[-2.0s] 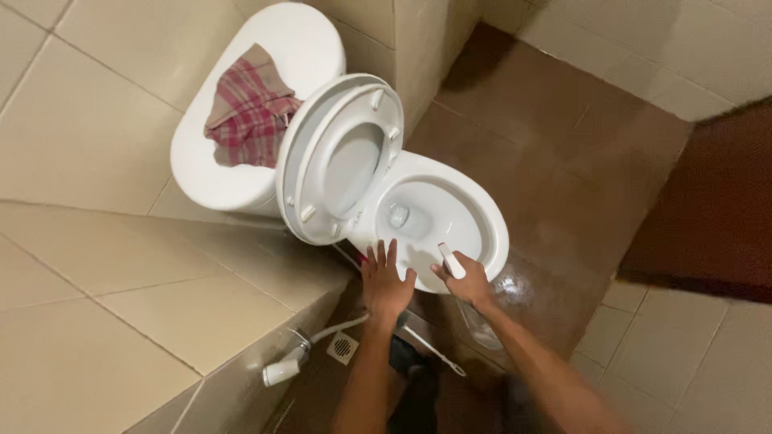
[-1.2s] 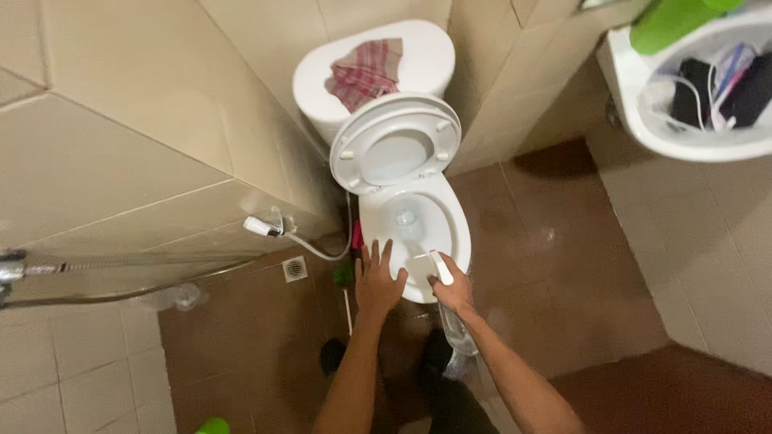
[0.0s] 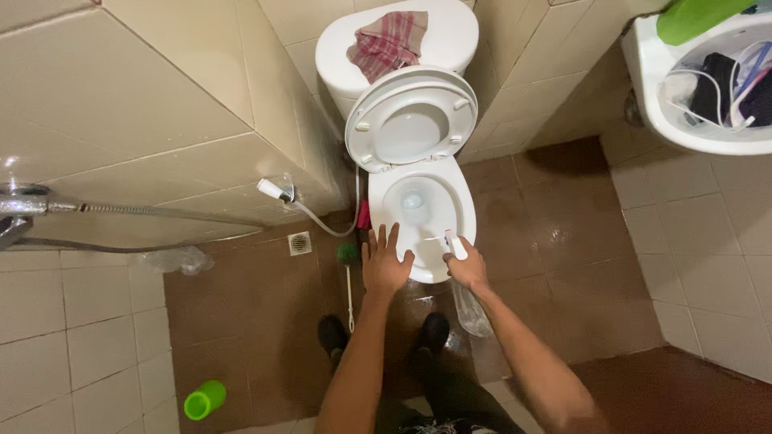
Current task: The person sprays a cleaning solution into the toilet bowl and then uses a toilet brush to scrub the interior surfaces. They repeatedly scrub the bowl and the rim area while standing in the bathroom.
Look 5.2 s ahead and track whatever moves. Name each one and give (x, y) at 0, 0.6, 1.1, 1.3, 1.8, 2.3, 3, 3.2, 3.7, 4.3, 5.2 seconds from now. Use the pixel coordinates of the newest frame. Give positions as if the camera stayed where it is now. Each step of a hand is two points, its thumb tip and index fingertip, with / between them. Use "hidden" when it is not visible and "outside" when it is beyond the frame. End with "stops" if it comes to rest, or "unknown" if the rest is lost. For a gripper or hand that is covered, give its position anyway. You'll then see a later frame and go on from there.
clear spray bottle with white and red trigger head: (466, 287) (466, 282) (439, 275) (427, 271) (421, 278) (403, 280) (402, 278) (407, 277) (405, 293) (415, 300) (382, 335)
left hand: (410, 252)/(395, 222) (414, 242)/(401, 214) (403, 224)/(406, 194) (398, 226)/(407, 197) (399, 232)/(413, 205) (400, 238)/(411, 213) (390, 232)/(403, 207) (388, 231)/(401, 206) (389, 236)/(402, 213) (392, 241)/(401, 217) (360, 286)/(374, 265)
right hand: (446, 255)/(449, 239) (448, 246)/(453, 240) (432, 246)/(446, 231) (421, 251)/(439, 234) (416, 255)/(436, 242) (407, 244)/(414, 251) (398, 259)/(421, 243) (409, 257)/(433, 244) (407, 277)/(429, 264) (414, 270)/(424, 271) (384, 324)/(402, 324)

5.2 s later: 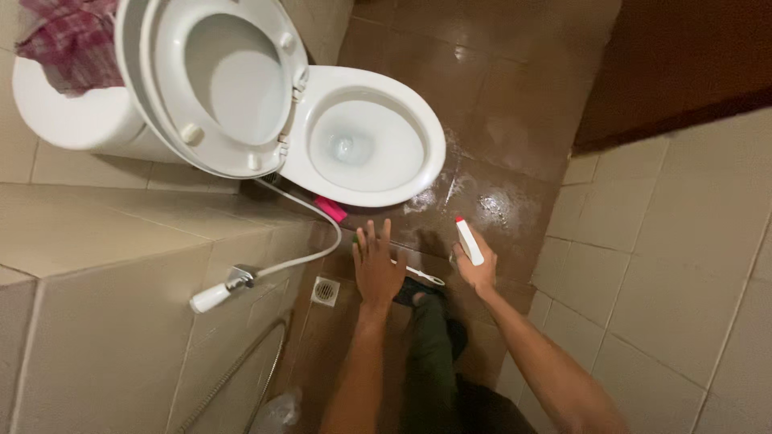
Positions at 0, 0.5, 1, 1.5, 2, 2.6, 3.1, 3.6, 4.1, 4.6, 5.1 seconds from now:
clear spray bottle with white and red trigger head: (468, 253) (499, 285) (525, 295) (521, 297) (521, 297) (521, 297) (521, 297) (521, 297) (521, 297) hidden hidden
toilet brush with white handle and green-grey bristles: (403, 266) (403, 266) (403, 266) (402, 257) (419, 265) (393, 213) (390, 182) (373, 195) (370, 203) (390, 165) (359, 150)
left hand: (401, 248)/(385, 218) (419, 289)/(419, 262) (422, 275)/(431, 261) (423, 274)/(428, 270) (421, 287)/(421, 272) (395, 236)/(394, 223) (392, 209)/(388, 187) (387, 201)/(380, 189) (374, 204)/(374, 191) (393, 168)/(395, 152) (363, 150)/(363, 137)
right hand: (457, 244)/(468, 224) (497, 274)/(498, 280) (520, 297)/(529, 296) (492, 308)/(503, 314) (439, 304)/(449, 280) (401, 281)/(401, 244) (384, 209)/(395, 200) (370, 226)/(375, 213) (392, 201)/(432, 149) (397, 196)/(431, 139) (399, 163)/(428, 133)

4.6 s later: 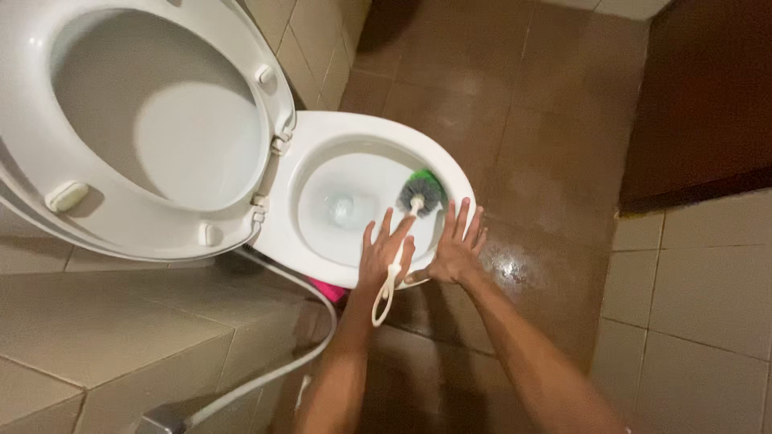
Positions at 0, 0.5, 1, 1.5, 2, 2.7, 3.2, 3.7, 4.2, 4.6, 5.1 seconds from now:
toilet brush with white handle and green-grey bristles: (403, 236) (360, 217) (370, 221) (394, 240) (330, 214) (373, 210) (396, 270) (393, 227) (395, 241) (386, 275) (338, 259)
left hand: (407, 240)/(409, 218) (364, 216)/(364, 198) (375, 217)/(377, 205) (404, 240)/(412, 232) (329, 226)/(336, 204) (378, 206)/(380, 195) (401, 264)/(405, 249) (402, 221)/(404, 207) (402, 241)/(406, 224) (395, 274)/(407, 264) (343, 274)/(342, 266)
right hand: (413, 278)/(456, 201) (415, 233)/(453, 192) (444, 233)/(463, 200) (441, 230)/(458, 198) (443, 233)/(453, 201) (442, 229)/(451, 200) (442, 222)/(458, 200) (442, 230)/(462, 203) stops

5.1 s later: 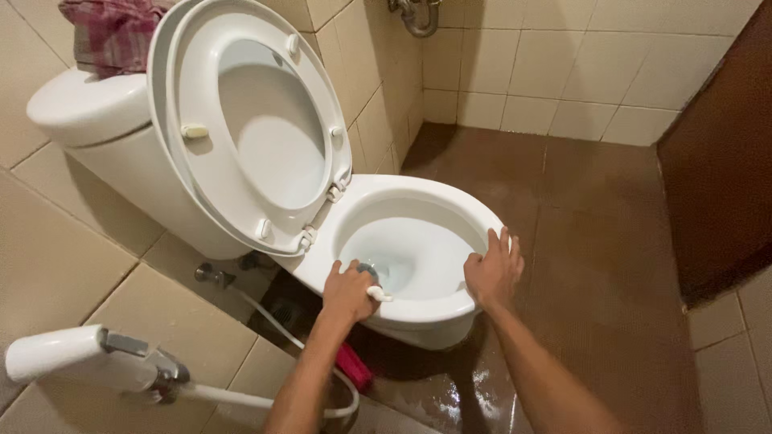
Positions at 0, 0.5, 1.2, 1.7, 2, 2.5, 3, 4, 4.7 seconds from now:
toilet brush with white handle and green-grey bristles: (372, 286) (434, 289) (391, 249) (355, 278) (402, 308) (437, 258) (409, 244) (367, 278) (375, 241)
left hand: (375, 298)/(375, 292) (442, 284)/(452, 276) (393, 246)/(397, 230) (363, 275)/(355, 281) (410, 295)/(412, 298) (442, 249)/(443, 236) (414, 236)/(415, 228) (373, 282)/(370, 285) (374, 244)/(380, 235)

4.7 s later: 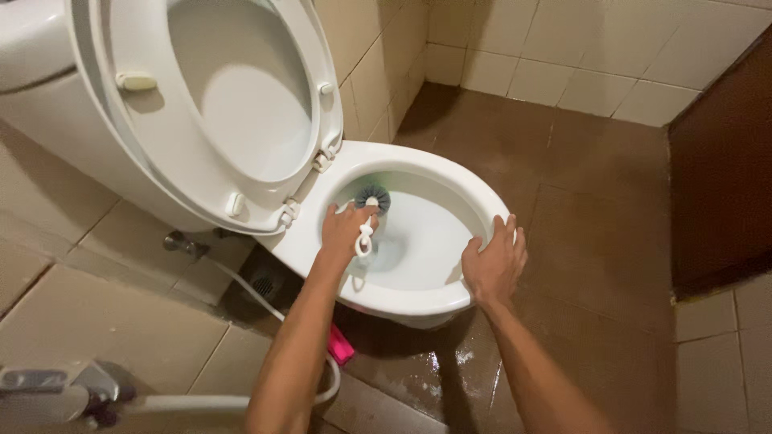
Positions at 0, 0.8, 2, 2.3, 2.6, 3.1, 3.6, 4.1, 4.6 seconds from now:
toilet brush with white handle and green-grey bristles: (367, 223) (348, 235) (428, 221) (386, 224) (358, 238) (364, 284) (433, 265) (381, 227) (347, 262)
left hand: (366, 227)/(373, 217) (347, 236)/(347, 237) (419, 227)/(438, 210) (384, 220)/(389, 211) (353, 238)/(352, 231) (371, 283)/(373, 282) (444, 263)/(451, 252) (380, 223)/(379, 214) (351, 268)/(352, 265)

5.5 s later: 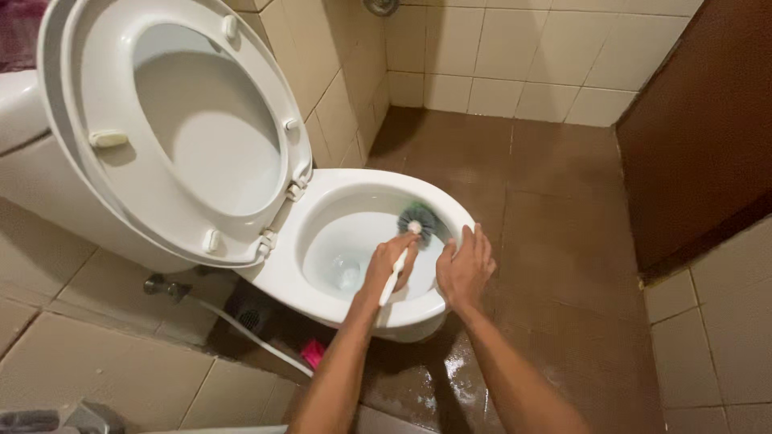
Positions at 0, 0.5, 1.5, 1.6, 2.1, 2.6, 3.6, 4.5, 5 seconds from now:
toilet brush with white handle and green-grey bristles: (404, 251) (354, 252) (423, 290) (421, 276) (375, 248) (332, 277) (397, 261) (326, 281) (397, 305)
left hand: (413, 247)/(418, 238) (349, 258)/(354, 244) (430, 286)/(435, 272) (425, 270)/(430, 258) (377, 244)/(378, 232) (335, 287)/(329, 281) (408, 252)/(416, 244) (327, 302)/(334, 289) (407, 298)/(413, 293)

